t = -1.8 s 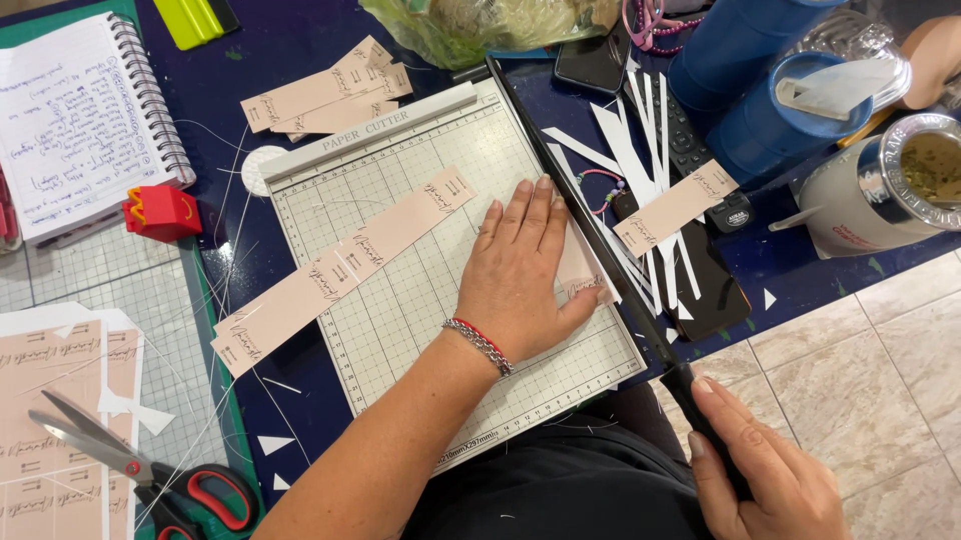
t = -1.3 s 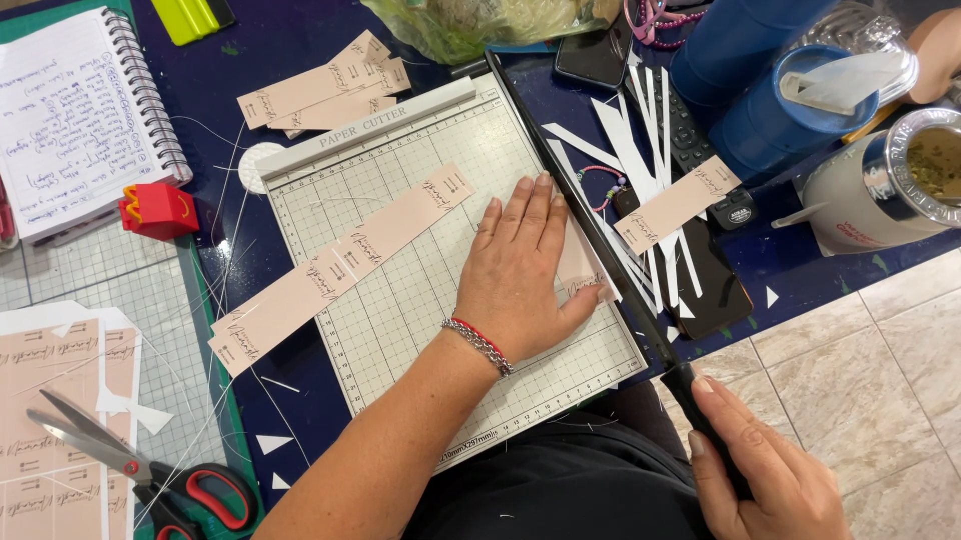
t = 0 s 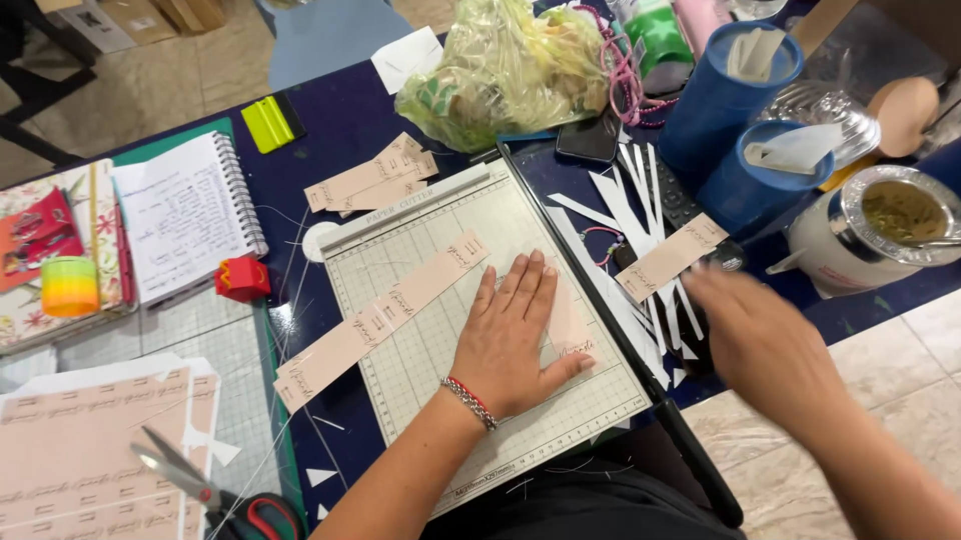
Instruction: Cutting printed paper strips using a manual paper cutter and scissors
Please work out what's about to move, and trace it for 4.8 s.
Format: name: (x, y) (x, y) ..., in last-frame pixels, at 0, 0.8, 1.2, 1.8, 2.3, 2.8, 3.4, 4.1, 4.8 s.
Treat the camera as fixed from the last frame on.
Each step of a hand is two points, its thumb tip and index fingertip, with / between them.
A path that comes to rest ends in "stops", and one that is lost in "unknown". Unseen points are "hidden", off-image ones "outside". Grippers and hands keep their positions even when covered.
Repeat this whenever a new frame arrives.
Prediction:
black paper cutter blade arm: (634, 360) (634, 360) (634, 360) (634, 360) (634, 360) (634, 360) (663, 344) (682, 289) (691, 294)
short pink printed label: (671, 256) (704, 259) (635, 267) (372, 181) hidden hidden hidden hidden hidden
short pink printed label: (568, 315) (573, 374) (498, 401) (374, 184) hidden hidden hidden hidden hidden
long pink printed strip: (383, 315) (383, 315) (383, 315) (382, 311) (400, 310) (402, 292) (469, 352) (499, 408) (499, 408)
left hand: (593, 357)/(553, 267) (597, 453)/(583, 418) (469, 430)/(483, 419) (329, 364)/(325, 346) (356, 401)/(343, 332) (337, 369)/(352, 359) (391, 416)/(405, 397) (610, 233)/(659, 278) (570, 226)/(578, 216)
right hand: (721, 324)/(688, 279) (733, 278)/(679, 253) (628, 275)/(624, 259) (409, 194)/(393, 193) (435, 210)/(413, 174) (706, 469)/(684, 389) (754, 510)/(758, 420) (802, 406)/(802, 308) unknown

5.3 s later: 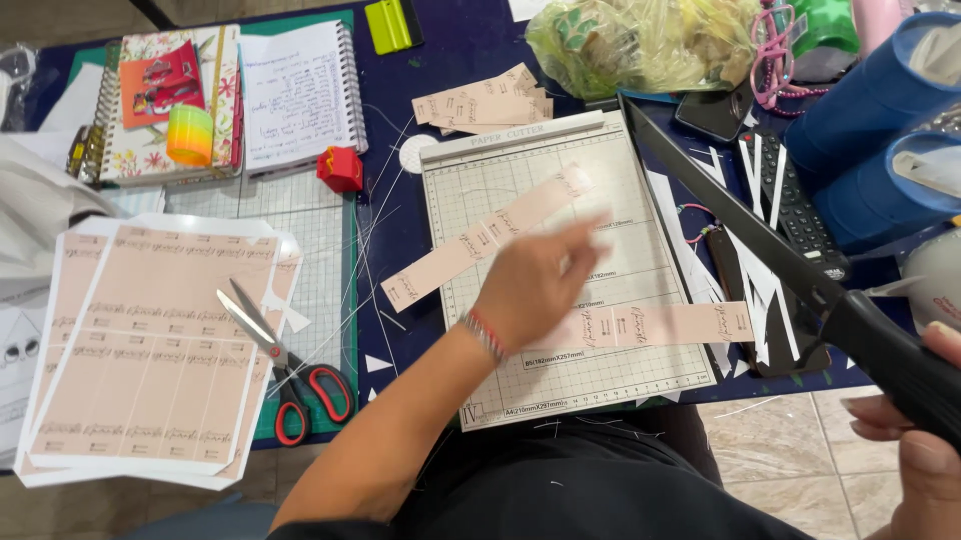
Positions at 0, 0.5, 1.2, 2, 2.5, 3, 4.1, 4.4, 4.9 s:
black paper cutter blade arm: (811, 285) (762, 325) (720, 320) (717, 324) (717, 325) (714, 323) (718, 327) (716, 328) (705, 322)
long pink printed strip: (619, 326) (682, 278) (682, 264) (681, 265) (680, 265) (678, 266) (678, 275) (677, 277) (627, 281)
left hand: (602, 251)/(609, 218) (678, 365)/(678, 292) (690, 368)/(678, 283) stops
right hand: (922, 419)/(938, 332) (820, 478)/(848, 437) (770, 448)/(775, 391) (761, 448)/(769, 391) (763, 457)/(772, 392) (757, 455)/(772, 384) (760, 450)/(770, 392) (759, 450)/(767, 392) (743, 452)/(750, 388)

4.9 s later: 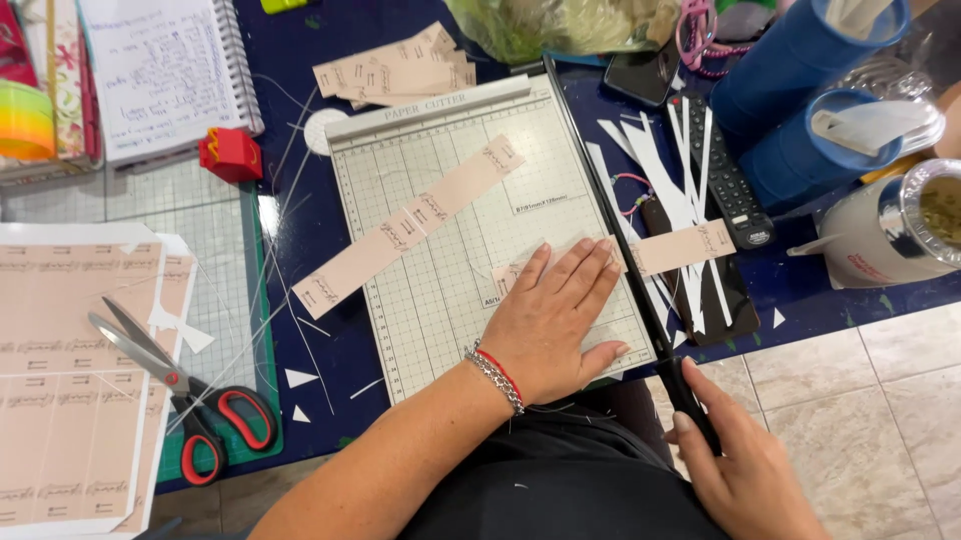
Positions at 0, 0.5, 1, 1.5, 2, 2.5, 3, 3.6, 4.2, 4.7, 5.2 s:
long pink printed strip: (563, 266) (569, 277) (578, 349) (548, 350) (363, 26) hidden hidden hidden hidden hidden hidden
long pink printed strip: (408, 225) (408, 225) (408, 225) (408, 225) (414, 221) (354, 188) (481, 267) (356, 232) (452, 273) (469, 279) (464, 287)
short pink printed label: (683, 246) (687, 249) (685, 257) (540, 312) (354, 19) hidden hidden hidden hidden hidden hidden
left hand: (628, 349)/(619, 262) (472, 303)/(455, 224) (553, 400)/(547, 365) (499, 356)/(505, 359) (321, 282)/(294, 235) (285, 303)/(294, 274) (395, 382)/(411, 337) (311, 364)/(311, 314) (367, 354)/(377, 311) (401, 335)/(405, 306) (271, 335)/(275, 290)
right hand: (684, 427)/(688, 362) (681, 283)/(659, 248) (665, 285)/(659, 260) (579, 320)/(551, 294) (400, 29)/(364, 10) (488, 123)/(486, 128) (572, 128)/(561, 87) (609, 240)/(627, 166) (643, 378)/(646, 375) (732, 323)/(761, 328) (743, 302)/(749, 286)

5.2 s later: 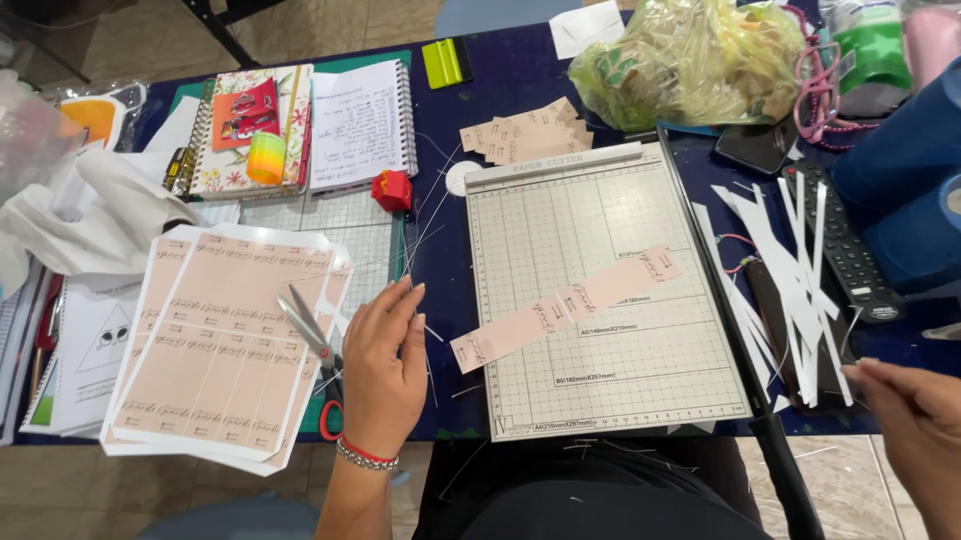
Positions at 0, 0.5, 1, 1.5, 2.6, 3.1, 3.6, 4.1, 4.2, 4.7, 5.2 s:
black paper cutter blade arm: (743, 364) (743, 364) (759, 358) (784, 323) (798, 333) (754, 338) (741, 327) stops
long pink printed strip: (566, 307) (561, 309) (572, 305) (695, 310) (705, 309) (715, 297) (711, 294) (712, 294) (712, 294) (711, 295) (653, 301)
left hand: (416, 321)/(423, 289) (510, 360)/(516, 325) (572, 396)/(555, 324) (690, 393)/(679, 324) (698, 401)/(686, 320) (729, 396)/(706, 307) stops
right hand: (853, 370)/(861, 355) (869, 356)/(854, 342) (794, 514)/(813, 401) outside/(890, 403) (876, 517)/(872, 422) (800, 494)/(812, 422) (789, 490)/(806, 420) (793, 495)/(808, 421) (791, 494)/(807, 423) (776, 496)/(794, 428) (801, 496)/(816, 432)

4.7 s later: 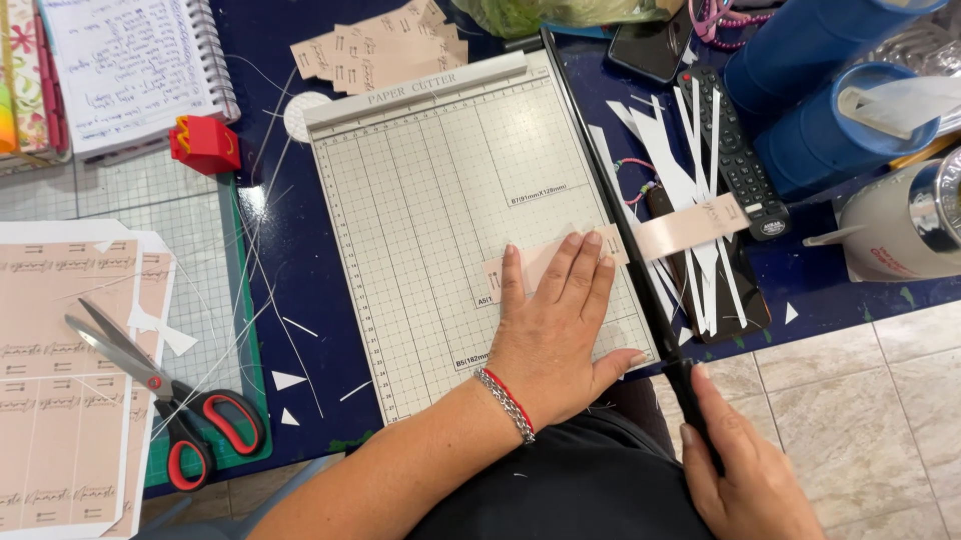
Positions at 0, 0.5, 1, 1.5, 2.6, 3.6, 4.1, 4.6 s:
black paper cutter blade arm: (650, 305) (662, 331) (646, 320) (411, 254) stops
long pink printed strip: (616, 246) (552, 262) (554, 260) (562, 282) (468, 383) hidden hidden hidden
short pink printed label: hidden (687, 230) (687, 230) (689, 234) (492, 368) hidden hidden hidden
stack of pink printed labels: (380, 50) (380, 50) (380, 50) (380, 50) (380, 50) (382, 55) outside outside
left hand: (642, 354)/(610, 255) (642, 354)/(612, 253) (642, 355)/(611, 256) (417, 304)/(359, 216) (433, 417)/(443, 412) unknown
right hand: (688, 440)/(703, 373) (713, 442)/(724, 376) (682, 446)/(699, 371) (694, 264)/(659, 213) (511, 386)/(484, 337) (408, 101)/(385, 28) (365, 7)/outside outside

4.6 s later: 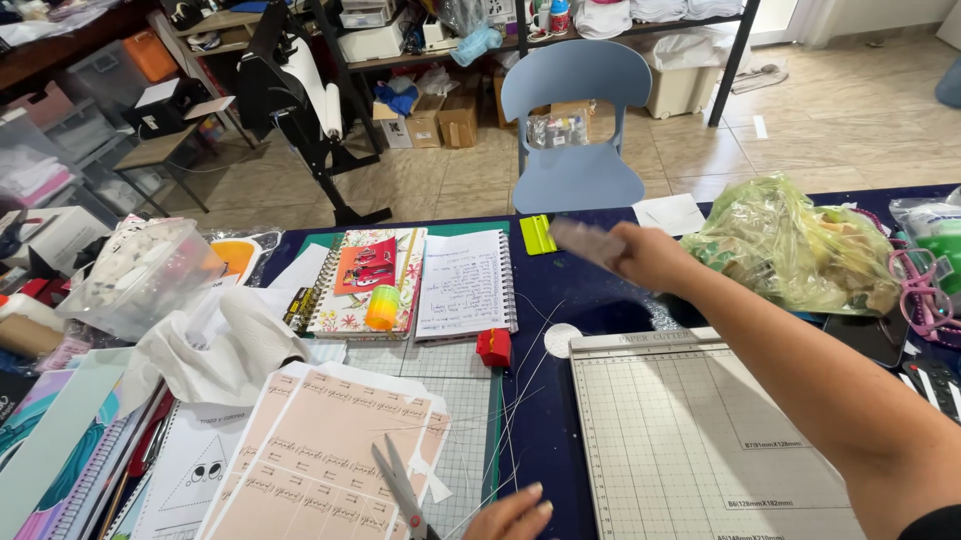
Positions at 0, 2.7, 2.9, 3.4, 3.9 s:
stack of pink printed labels: (589, 245) outside outside outside outside
thin white paper slivers: (510, 417) (507, 484) (512, 494) (511, 503) outside
left hand: (553, 539)/(551, 503) outside outside outside outside
right hand: (621, 264)/(609, 254) (512, 488)/(504, 432) (542, 412)/(506, 398) (501, 482)/(500, 429) outside

